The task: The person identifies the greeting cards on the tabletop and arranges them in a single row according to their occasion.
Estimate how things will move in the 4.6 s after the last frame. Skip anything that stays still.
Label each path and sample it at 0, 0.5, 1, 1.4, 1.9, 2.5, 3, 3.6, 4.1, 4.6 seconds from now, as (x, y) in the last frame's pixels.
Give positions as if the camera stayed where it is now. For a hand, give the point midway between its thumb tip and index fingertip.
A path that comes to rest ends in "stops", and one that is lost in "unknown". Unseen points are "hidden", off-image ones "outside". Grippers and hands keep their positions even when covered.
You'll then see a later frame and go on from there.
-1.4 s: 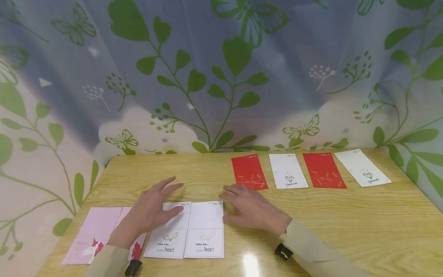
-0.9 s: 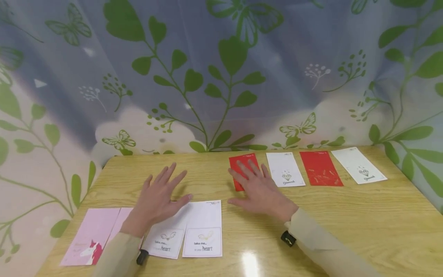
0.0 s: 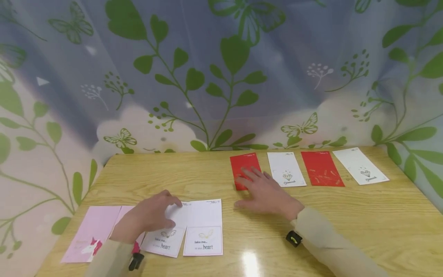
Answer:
left hand: (181, 213) (181, 214) (181, 215) (184, 207) (204, 172) (229, 161) (234, 165) (236, 170) (237, 163) (236, 156)
right hand: (234, 188) (217, 215) (218, 217) (218, 209) (228, 179) (246, 166) (250, 163) (249, 166) (248, 160) (254, 154)

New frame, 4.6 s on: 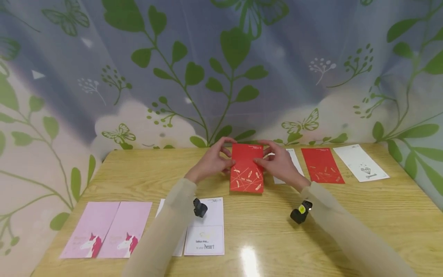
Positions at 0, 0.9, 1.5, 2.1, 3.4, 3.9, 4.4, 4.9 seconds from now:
red card with gold pattern: (247, 168) (252, 177) (254, 191) (252, 208) (253, 224) stops
left hand: (235, 152) (239, 160) (238, 169) (238, 183) (199, 193) (183, 211) (182, 210) (191, 198)
right hand: (254, 150) (259, 159) (259, 170) (258, 185) (257, 201) (259, 209) stops

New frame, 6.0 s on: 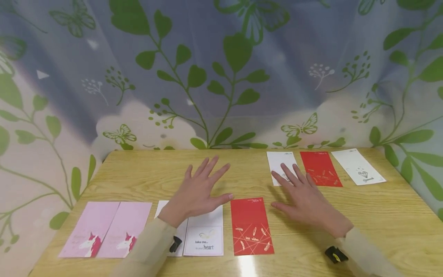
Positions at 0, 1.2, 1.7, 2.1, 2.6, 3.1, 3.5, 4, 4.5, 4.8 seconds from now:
red card with gold pattern: (321, 168) (321, 168) (320, 169) (323, 178) (323, 177) (322, 177) (324, 177) (326, 176) (324, 176) (319, 178)
left hand: (231, 177) (285, 174) (295, 164) (300, 167) (302, 170) (301, 166) (307, 162) (307, 160) (305, 158) (302, 160)
right hand: (270, 185) (314, 168) (317, 164) (319, 172) (320, 172) (320, 171) (322, 171) (328, 159) (326, 159) (323, 160)

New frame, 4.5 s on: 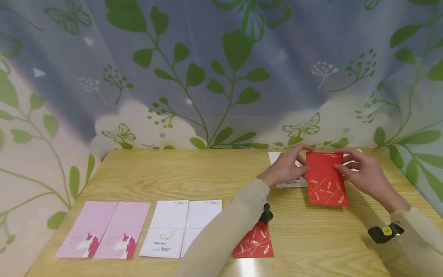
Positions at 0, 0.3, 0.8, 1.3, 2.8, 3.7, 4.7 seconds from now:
red card with gold pattern: (327, 178) (322, 180) (316, 196) (305, 211) (288, 225) stops
left hand: (307, 159) (304, 161) (296, 172) (286, 184) (270, 198) stops
right hand: (329, 160) (325, 161) (317, 173) (307, 185) (287, 200) (291, 210) (292, 213)

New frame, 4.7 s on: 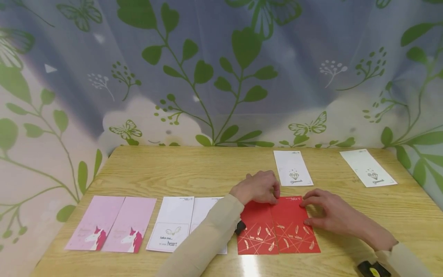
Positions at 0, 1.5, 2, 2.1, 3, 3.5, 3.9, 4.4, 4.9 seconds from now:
white diamond card: (293, 168) (293, 168) (293, 168) (293, 168) (293, 173) (295, 171) (300, 167) (309, 169) (319, 182)
left hand: (274, 198) (272, 165) (278, 161) (279, 161) (276, 164) (280, 155) (283, 152) (291, 153) (298, 161)
right hand: (297, 212) (299, 187) (300, 167) (301, 166) (295, 166) (295, 164) (303, 151) (313, 151) (323, 162)

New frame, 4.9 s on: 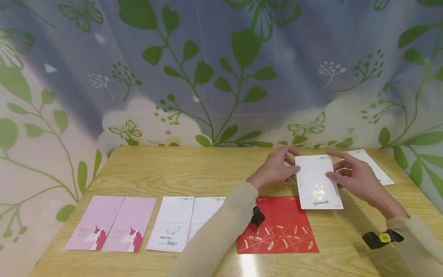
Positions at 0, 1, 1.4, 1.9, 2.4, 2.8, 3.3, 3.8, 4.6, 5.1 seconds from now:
white diamond card: (318, 182) (339, 210) (340, 217) (337, 222) stops
left hand: (296, 161) (309, 186) (309, 192) (306, 196) (307, 197) (308, 197) (309, 197) (308, 197) (319, 177) (319, 169)
right hand: (321, 162) (338, 185) (338, 193) (333, 199) (332, 200) (333, 208) (334, 211) (334, 210) (350, 188) (358, 163)

